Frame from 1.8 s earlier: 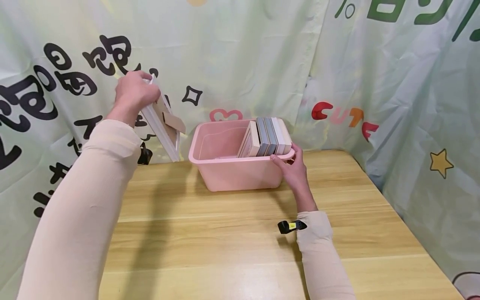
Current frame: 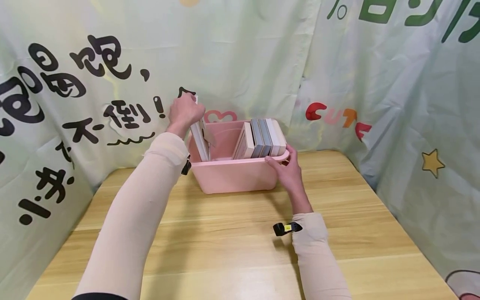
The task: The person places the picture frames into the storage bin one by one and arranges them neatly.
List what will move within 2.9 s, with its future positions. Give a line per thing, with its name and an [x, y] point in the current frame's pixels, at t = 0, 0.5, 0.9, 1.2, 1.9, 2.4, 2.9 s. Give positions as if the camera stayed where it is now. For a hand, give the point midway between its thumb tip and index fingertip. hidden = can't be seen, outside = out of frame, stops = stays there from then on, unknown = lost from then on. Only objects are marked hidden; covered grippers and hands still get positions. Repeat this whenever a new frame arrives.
white picture frame with brown backing: [200, 137] [207, 144] [211, 148] [215, 149] [229, 148] [237, 145] [241, 144]
left hand: [199, 102] [207, 113] [216, 122] [219, 129] [235, 133] [242, 128] [241, 123]

